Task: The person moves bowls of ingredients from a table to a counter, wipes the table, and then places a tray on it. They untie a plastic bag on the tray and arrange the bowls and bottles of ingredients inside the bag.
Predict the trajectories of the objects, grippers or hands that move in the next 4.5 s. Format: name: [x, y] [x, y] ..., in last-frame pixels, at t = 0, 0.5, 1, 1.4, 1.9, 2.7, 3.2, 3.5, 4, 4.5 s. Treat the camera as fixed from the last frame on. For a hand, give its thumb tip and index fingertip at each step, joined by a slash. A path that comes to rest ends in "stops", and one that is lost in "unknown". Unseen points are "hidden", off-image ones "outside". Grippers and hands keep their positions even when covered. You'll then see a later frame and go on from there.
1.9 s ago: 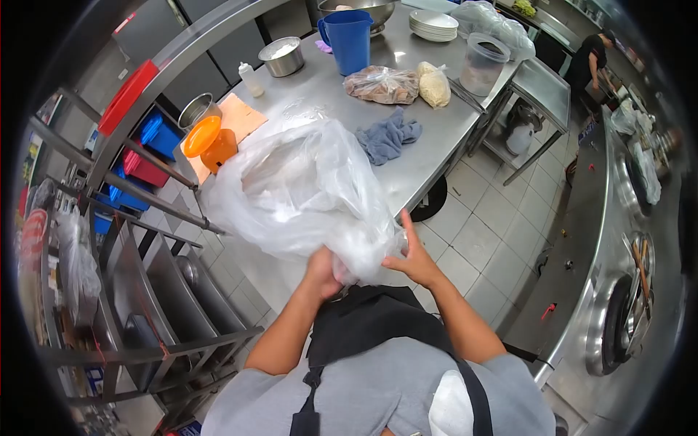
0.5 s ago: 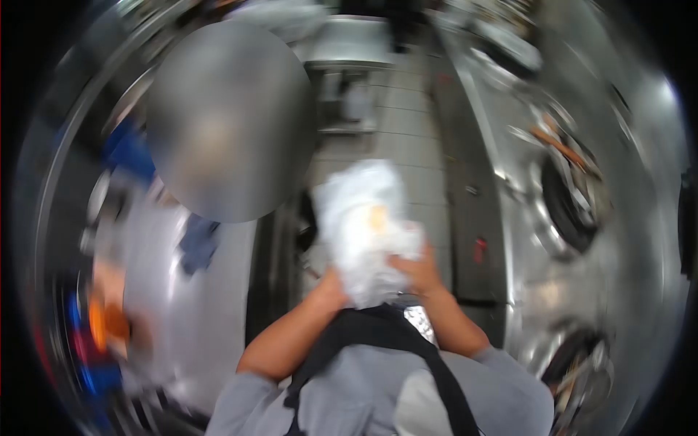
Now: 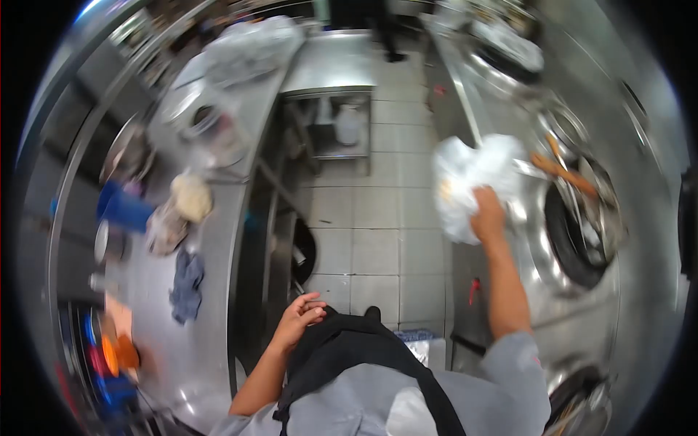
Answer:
white translucent plastic bag: [471, 183] [520, 189] [517, 184] stops
blue-grey cleaning cloth: [187, 286] [187, 286] [187, 286] [199, 289] [170, 273] [200, 292] [227, 397] [216, 317] [171, 362] [199, 304]
left hand: [319, 308]/[318, 295] [303, 343]/[296, 334] [250, 318]/[242, 307] [217, 309]/[201, 298] [209, 407]/[201, 412] [206, 410]/[199, 416] [204, 422]/[202, 430] [202, 415]/[198, 423] [204, 410]/[199, 419] [205, 409]/[201, 418]
right hand: [478, 208]/[474, 191] [528, 178]/[534, 189] [346, 253]/[345, 245] [191, 286]/[198, 273] [144, 279]/[140, 278] [178, 301]/[169, 298] [223, 416]/[211, 417] [206, 331]/[194, 328] [161, 377]/[154, 373] [180, 307]/[171, 306]

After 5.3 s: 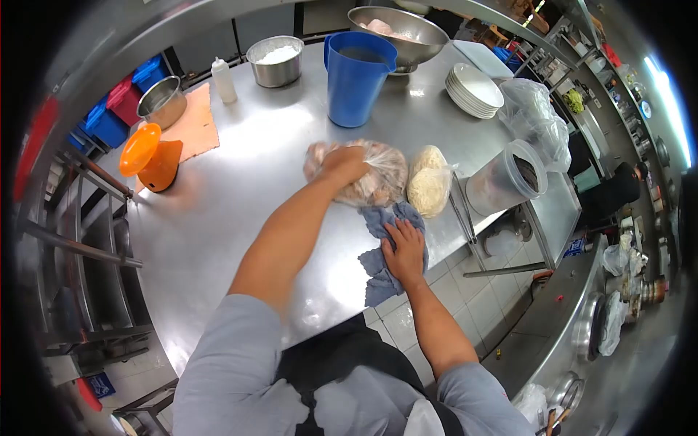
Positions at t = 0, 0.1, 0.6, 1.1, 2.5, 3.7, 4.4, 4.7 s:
clear bag of meat pieces: [360, 173] [340, 183] [209, 279] [222, 290] [222, 290] [198, 292] [185, 296] [183, 291]
blue plastic pitcher: [357, 78] [357, 78] [357, 78] [357, 78] [124, 204] stops
bag of pale noodles: [429, 181] [429, 181] [429, 181] [429, 181] [429, 181] [426, 176] [259, 167] [194, 199]
left hand: [369, 168]/[359, 161] [345, 168]/[337, 161] [197, 271]/[192, 274] [341, 89]/[336, 58] [122, 217]/[99, 206] [219, 298]/[201, 278] [219, 298]/[198, 280] [212, 299]/[193, 279]
right hand: [385, 241]/[388, 224] [385, 240]/[388, 224] [383, 232]/[388, 217] [380, 226]/[389, 213] [378, 227]/[387, 212] [436, 162]/[449, 156] [254, 139]/[260, 135] [288, 197]/[290, 177]

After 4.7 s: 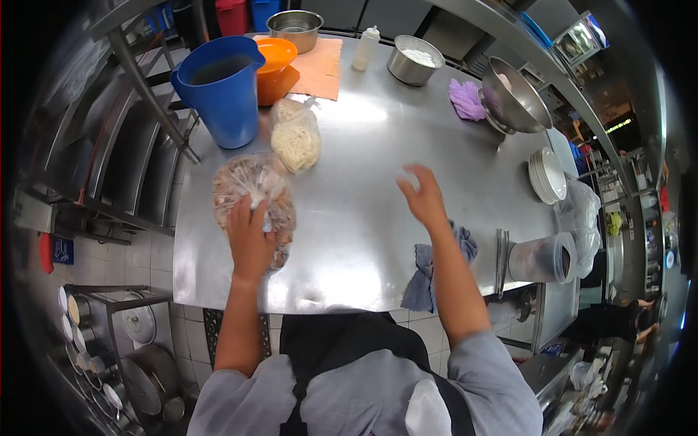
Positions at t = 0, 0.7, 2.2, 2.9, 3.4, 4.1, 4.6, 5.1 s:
blue-grey cleaning cloth: [430, 272] [426, 155] [445, 345] [427, 380] [406, 394] [445, 374] [483, 345] [483, 335]
clear bag of meat pieces: [254, 208] [265, 187] [265, 202] [293, 218] stops
metal tongs: [502, 262] [502, 262] [502, 262] [502, 262] [502, 262] [502, 262] [500, 258] [576, 248]
left hand: [270, 232]/[265, 203] [269, 207]/[265, 182] [271, 200]/[260, 177] [389, 320]/[402, 295] [388, 320]/[404, 293] [431, 311]/[425, 289] [497, 301]/[501, 296] [589, 277]/[600, 279]
right hand: [400, 180]/[408, 166] [411, 148]/[428, 140] [458, 361]/[458, 357] [437, 392]/[434, 390] [419, 396]/[417, 395] [461, 379]/[456, 377] [500, 350]/[494, 350] [499, 331]/[494, 332]

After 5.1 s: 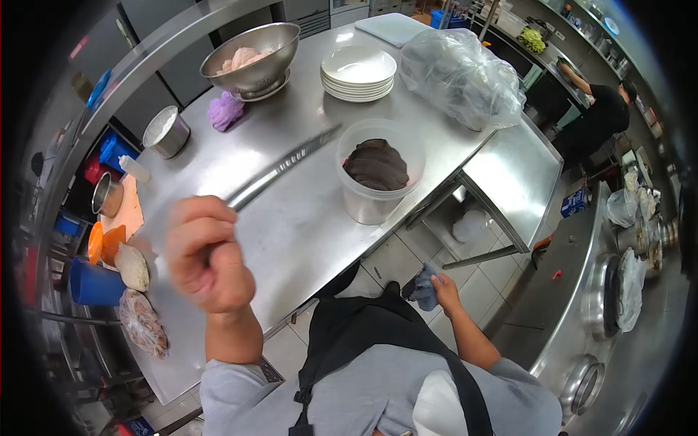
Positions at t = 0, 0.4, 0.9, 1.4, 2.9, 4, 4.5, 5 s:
blue-grey cleaning cloth: [425, 287] [424, 257] [434, 274] [454, 240] [252, 157] [355, 272] [414, 169] [476, 211]
metal tongs: [278, 169] [420, 157] [388, 150] [398, 146] [110, 275] stops
clear plastic tub with dark contents: [377, 171] [377, 171] [377, 171] [371, 172] [154, 294] stops
left hand: [225, 237]/[227, 225] [414, 141]/[429, 138] [393, 148]/[387, 106] [336, 155]/[331, 151] [126, 320]/[123, 319] [273, 265]/[279, 267] [393, 246]/[389, 241] [490, 229]/[467, 194]
right hand: [432, 276]/[429, 279] [438, 259]/[433, 260] [446, 265]/[442, 263] [469, 229]/[466, 228] [246, 144]/[246, 132] [366, 246]/[365, 250] [409, 188]/[404, 180] [478, 203]/[470, 193]

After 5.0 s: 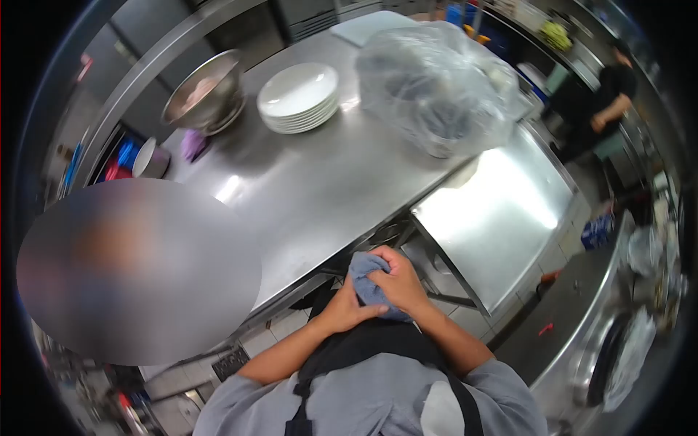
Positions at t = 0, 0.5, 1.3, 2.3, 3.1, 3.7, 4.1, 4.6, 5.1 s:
blue-grey cleaning cloth: [373, 281] [256, 222] [273, 230] stops
stainless steel tray-top cart: [496, 216] [496, 216] [496, 216] [516, 204] [514, 197] [521, 191] stops
left hand: [385, 307]/[368, 258] [255, 232]/[235, 213] [374, 225]/[375, 207] [453, 216]/[448, 201] [460, 208]/[453, 195] [397, 6]/outside outside [445, 35]/[444, 33] [481, 42]/[478, 39]
right hand: [371, 274]/[365, 260] [372, 247]/[372, 233] [454, 240]/[459, 234] [549, 248]/[549, 247] [553, 238]/[554, 242] unknown

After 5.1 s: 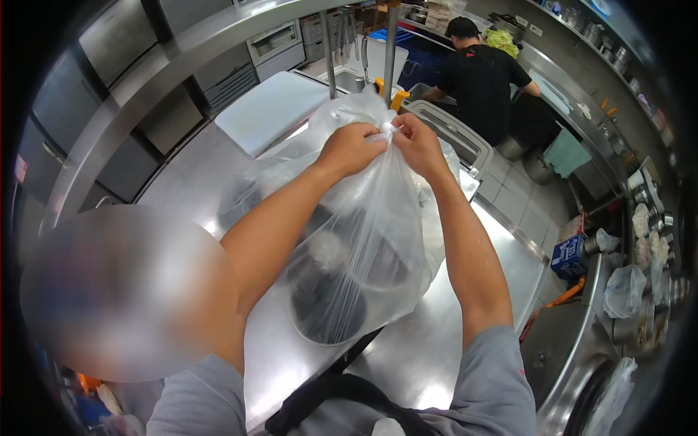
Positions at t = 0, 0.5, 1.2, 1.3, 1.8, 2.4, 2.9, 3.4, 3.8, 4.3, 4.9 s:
large clear plastic bag holding bowls: [338, 223] [340, 222] [338, 223] [335, 225] [332, 229] [335, 232] [326, 228] [340, 218] [327, 225] [324, 231] [314, 237]
left hand: [381, 143]/[378, 132] [379, 130]/[380, 117] [365, 135]/[364, 126] [361, 131]/[361, 124] [370, 154]/[368, 141] [360, 148]/[358, 144] [380, 136]/[378, 132] [346, 123]/[353, 75] [182, 304]/[217, 269] [199, 331]/[205, 317] [399, 310]/[404, 275]
right hand: [396, 134]/[396, 124] [379, 133]/[377, 129] [365, 144]/[370, 139] [366, 143]/[371, 139] [375, 157]/[379, 152] [377, 161]/[378, 153] [395, 129]/[390, 123] [389, 146]/[404, 121] [367, 194]/[375, 194] [448, 232]/[445, 228] [412, 254]/[408, 225]

